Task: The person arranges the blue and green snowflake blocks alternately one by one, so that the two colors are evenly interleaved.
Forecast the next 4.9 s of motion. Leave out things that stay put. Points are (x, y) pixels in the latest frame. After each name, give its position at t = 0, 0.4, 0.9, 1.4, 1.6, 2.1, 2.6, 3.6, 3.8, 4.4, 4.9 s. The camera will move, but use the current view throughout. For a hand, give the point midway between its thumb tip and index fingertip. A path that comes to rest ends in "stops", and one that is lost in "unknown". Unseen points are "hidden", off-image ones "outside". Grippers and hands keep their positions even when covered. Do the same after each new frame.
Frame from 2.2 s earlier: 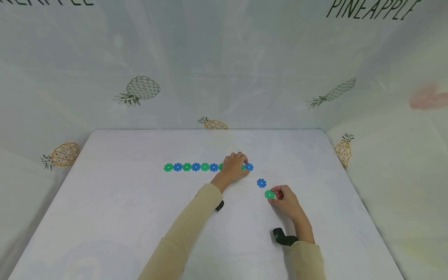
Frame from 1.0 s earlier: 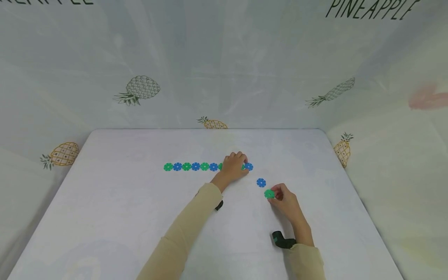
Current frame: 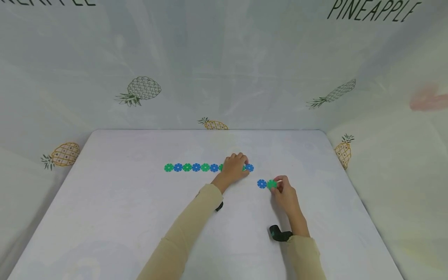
green snowflake block: (272, 184) (269, 179) (264, 172) (261, 170) stops
right hand: (277, 186) (274, 179) (268, 174) (265, 170) (264, 169) (262, 168) (261, 168) (260, 169) (261, 169) (261, 168) (263, 175)

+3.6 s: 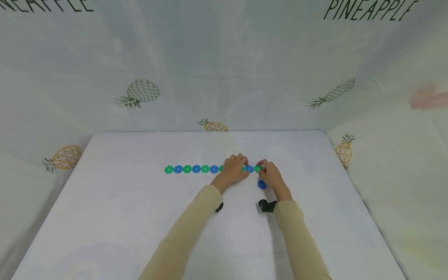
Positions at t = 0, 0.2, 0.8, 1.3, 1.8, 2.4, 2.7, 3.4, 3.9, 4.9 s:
left hand: (249, 170) (250, 170) (249, 170) (249, 170) (249, 170) (249, 170) (249, 170) (250, 170) (254, 168) (259, 169)
right hand: (260, 169) (261, 170) (261, 168) (263, 175) (265, 186) stops

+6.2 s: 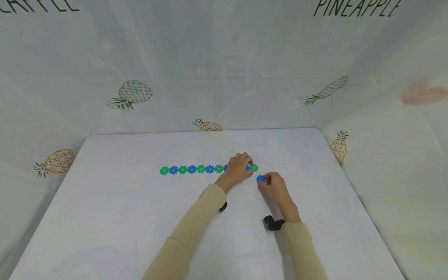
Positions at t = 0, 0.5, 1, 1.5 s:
blue snowflake block: (261, 179) (264, 170) (264, 167) hidden
right hand: (265, 182) (267, 174) (267, 170) unknown

